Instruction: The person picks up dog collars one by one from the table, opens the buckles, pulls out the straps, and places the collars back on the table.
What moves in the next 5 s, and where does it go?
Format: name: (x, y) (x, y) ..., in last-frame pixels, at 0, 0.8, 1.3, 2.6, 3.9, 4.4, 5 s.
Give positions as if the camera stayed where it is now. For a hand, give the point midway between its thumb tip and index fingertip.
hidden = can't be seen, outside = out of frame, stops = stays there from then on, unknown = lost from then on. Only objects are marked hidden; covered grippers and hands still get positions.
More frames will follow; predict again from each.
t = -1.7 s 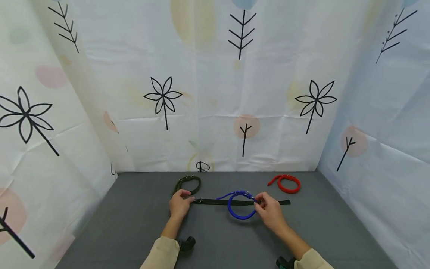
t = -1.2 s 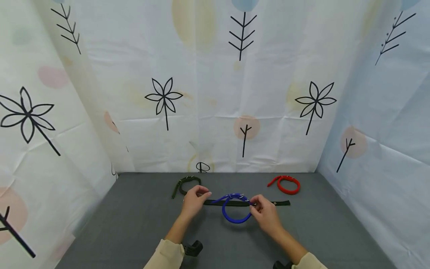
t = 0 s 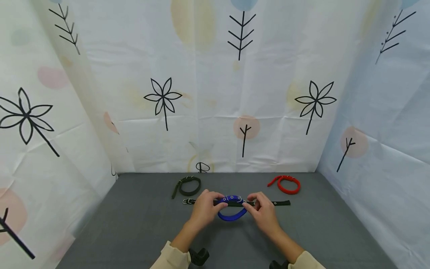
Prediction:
right hand: (244, 203) (231, 208) (232, 207) (233, 196) (235, 197) (237, 194) (231, 200)

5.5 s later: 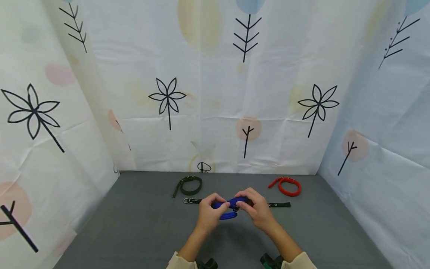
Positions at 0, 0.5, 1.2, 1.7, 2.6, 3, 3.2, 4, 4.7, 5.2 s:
left hand: (227, 205) (225, 204) (232, 205) (231, 205) (230, 207) (228, 204) (226, 202) (222, 199) stops

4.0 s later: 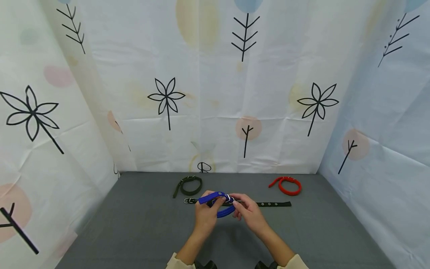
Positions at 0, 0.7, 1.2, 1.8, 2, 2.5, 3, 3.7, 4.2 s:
blue dog collar: (224, 205) (224, 205) (224, 207) (225, 209) (225, 211) (226, 213) (226, 216) (226, 222) (228, 222)
left hand: (222, 199) (220, 198) (220, 200) (222, 203) (220, 202) (218, 201) (222, 203) (228, 211) (225, 212)
right hand: (231, 200) (233, 207) (232, 204) (230, 199) (230, 201) (231, 206) (232, 210) (231, 213) (239, 216)

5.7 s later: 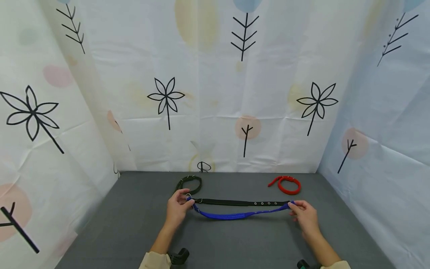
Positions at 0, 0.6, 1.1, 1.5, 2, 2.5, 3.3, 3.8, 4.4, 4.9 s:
red dog collar: (288, 185) (288, 185) (288, 185) (288, 185) (288, 185) (288, 185) (287, 185) (285, 190) (280, 185) (266, 189)
left hand: (190, 197) (185, 201) stops
right hand: (290, 205) (291, 213) (290, 214) (290, 213) (291, 211) (300, 194) (297, 189) (299, 191) (292, 188) (278, 191)

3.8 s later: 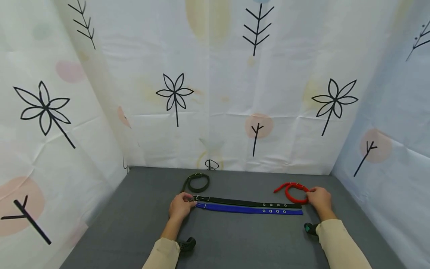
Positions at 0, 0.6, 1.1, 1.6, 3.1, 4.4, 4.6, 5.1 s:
red dog collar: (296, 193) (290, 187) (275, 191) (262, 198) (242, 207) (239, 208) (238, 208) (237, 212)
left hand: (192, 202) (192, 202) (192, 202) (191, 202) (225, 199) (234, 206) (234, 207) (237, 212)
right hand: (311, 194) (304, 190) (288, 193) (273, 198) (252, 205) (243, 203) (241, 205) (238, 212)

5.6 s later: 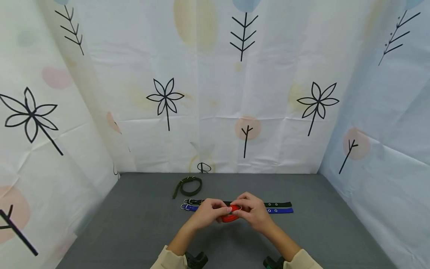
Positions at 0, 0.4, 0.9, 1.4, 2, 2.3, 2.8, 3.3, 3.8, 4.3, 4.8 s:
red dog collar: (230, 214) (230, 213) (229, 209) (229, 213) (229, 212) (230, 210) (228, 211) (230, 208) (229, 208) (234, 205) (232, 206)
right hand: (231, 211) (234, 207) (233, 203) (228, 213) (233, 205) (237, 202) (228, 210) (232, 206) (235, 202) (241, 196) (238, 202)

